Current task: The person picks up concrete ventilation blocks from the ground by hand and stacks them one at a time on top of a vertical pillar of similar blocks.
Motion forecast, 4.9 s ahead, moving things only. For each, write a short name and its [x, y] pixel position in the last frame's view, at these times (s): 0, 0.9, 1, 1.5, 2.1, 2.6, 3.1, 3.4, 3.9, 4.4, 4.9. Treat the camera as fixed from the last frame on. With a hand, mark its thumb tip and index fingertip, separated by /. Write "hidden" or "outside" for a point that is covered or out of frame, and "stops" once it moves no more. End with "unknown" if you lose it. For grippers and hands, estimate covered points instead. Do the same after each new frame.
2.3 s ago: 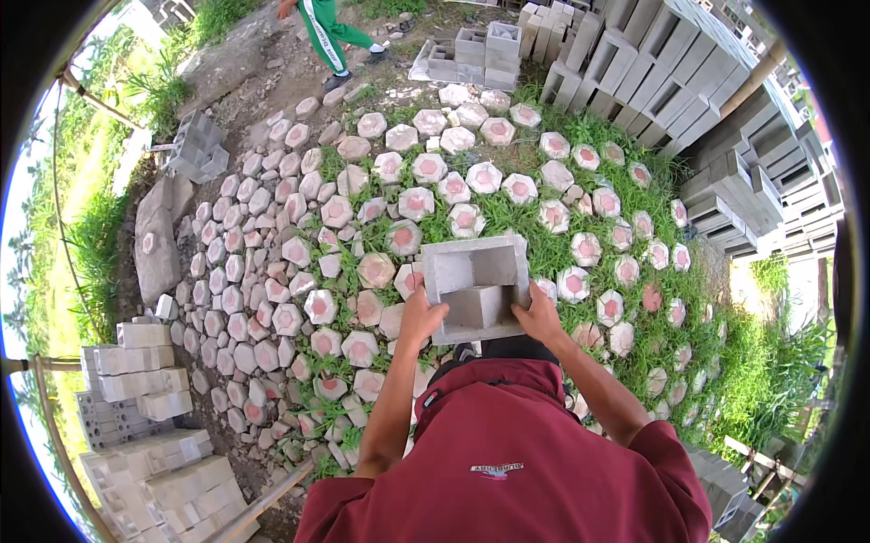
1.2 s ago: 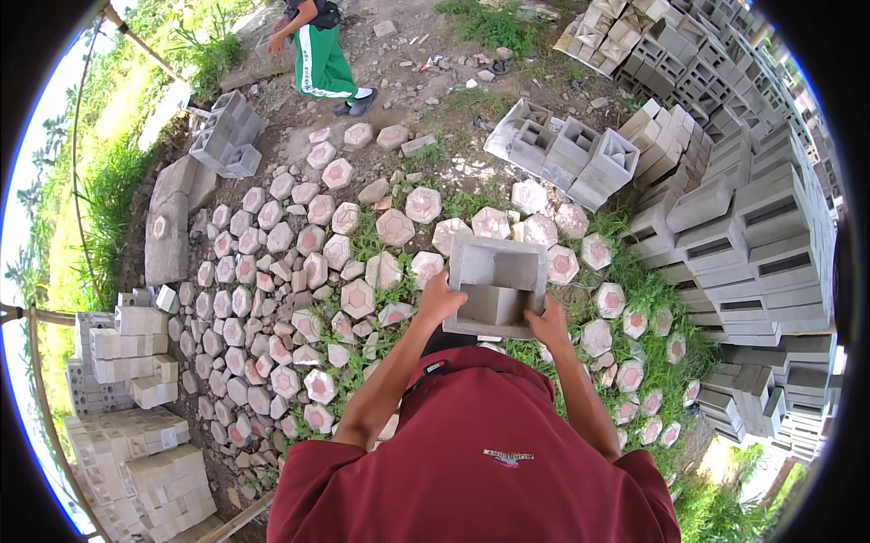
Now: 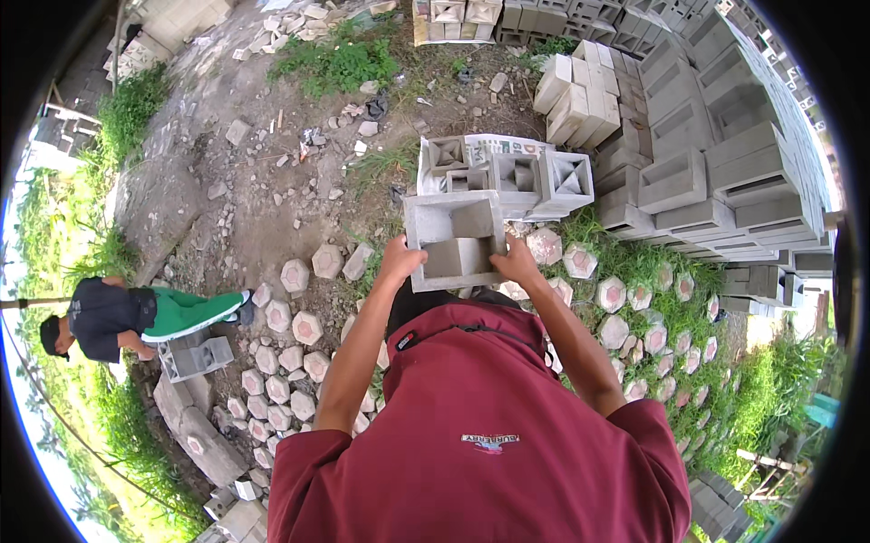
gray square concrete ventilation block: [455, 240] [439, 175] [442, 180] [444, 197] [451, 196] [458, 194] [464, 192] [464, 194] [465, 190] [473, 182] [473, 182]
left hand: [418, 260]/[414, 251] [416, 177]/[421, 177] [416, 185]/[422, 184] [418, 213]/[420, 214] [427, 203]/[428, 206] [437, 201]/[437, 203] [445, 199]/[445, 200] [445, 199]/[445, 201] [446, 189]/[440, 191] [455, 146]/[459, 151] [465, 163]/[460, 169]
right hand: [488, 257]/[494, 241] [456, 198]/[472, 191] [459, 201]/[473, 193] [463, 210]/[471, 198] [434, 211]/[447, 219] [444, 209]/[452, 211] [450, 207]/[457, 210] [449, 208]/[457, 211] [456, 209]/[460, 213] [461, 209]/[460, 217] [459, 201]/[459, 207]

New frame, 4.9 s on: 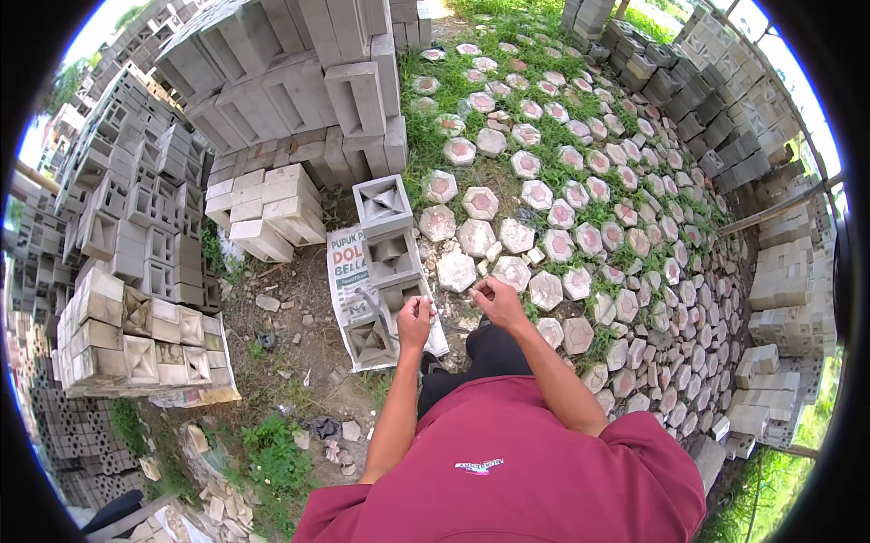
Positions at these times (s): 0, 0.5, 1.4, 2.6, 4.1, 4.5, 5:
left hand: [427, 298]/[431, 303] [539, 228]/[537, 229] [616, 143]/[616, 146] [673, 97]/[671, 101] [695, 93]/[694, 95] [707, 104]/[706, 107] [705, 118]/[704, 120]
right hand: [478, 292]/[481, 292] [582, 261]/[582, 262] [643, 180]/[642, 184] [685, 115]/[684, 118] [710, 119]/[709, 125] [712, 118]/[711, 123] [719, 139]/[718, 144]

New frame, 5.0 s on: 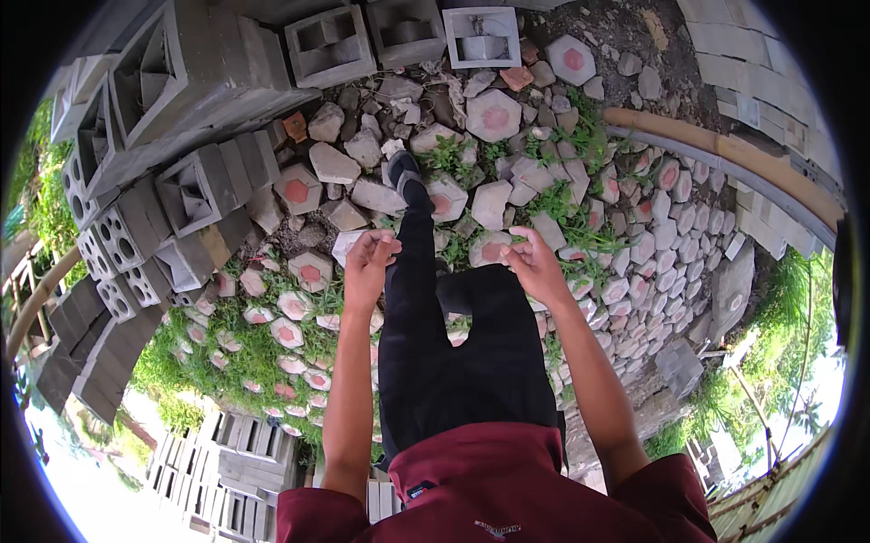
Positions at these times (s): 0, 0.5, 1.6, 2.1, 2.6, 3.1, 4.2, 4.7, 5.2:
pale gray concrete ventilation block: [481, 37] [481, 37] [488, 48] [497, 109] [480, 134] [414, 239] [387, 452] [414, 536] [445, 540]
left hand: [387, 241]/[391, 238] [422, 102]/[415, 100] [461, 79]/[449, 70] [475, 151]/[456, 141] [482, 176]/[457, 161] [443, 269]/[435, 256] [437, 431]/[427, 417] [462, 516]/[459, 488] [477, 523]/[478, 503]
right hand: [504, 254]/[511, 237] [509, 110]/[530, 97] [513, 70]/[519, 46] [533, 130]/[530, 103] [530, 133]/[516, 110] [450, 197]/[435, 179] [357, 417]/[337, 394] [365, 510]/[356, 492] [408, 522]/[397, 512]

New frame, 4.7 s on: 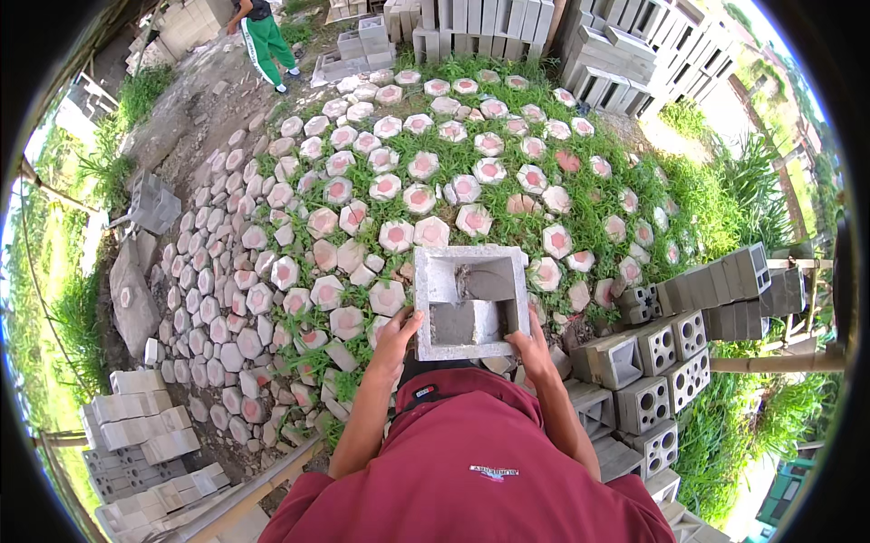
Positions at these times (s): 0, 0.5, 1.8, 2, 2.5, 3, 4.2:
pale gray concrete ventilation block: [470, 303] [422, 189] [355, 50] [343, 41] [320, 21] [309, 14] [312, 15]
left hand: [419, 313]/[419, 308] [379, 207]/[379, 208] [341, 62]/[335, 63] [329, 52]/[325, 52] [305, 30]/[306, 31] [295, 20]/[296, 22] [301, 16]/[309, 16]
right hand: [512, 332]/[518, 309] [466, 208]/[476, 188] [382, 47]/[386, 43] [366, 36]/[371, 34] [334, 17]/[341, 19] [318, 10]/[328, 15] [308, 16]/[316, 20]

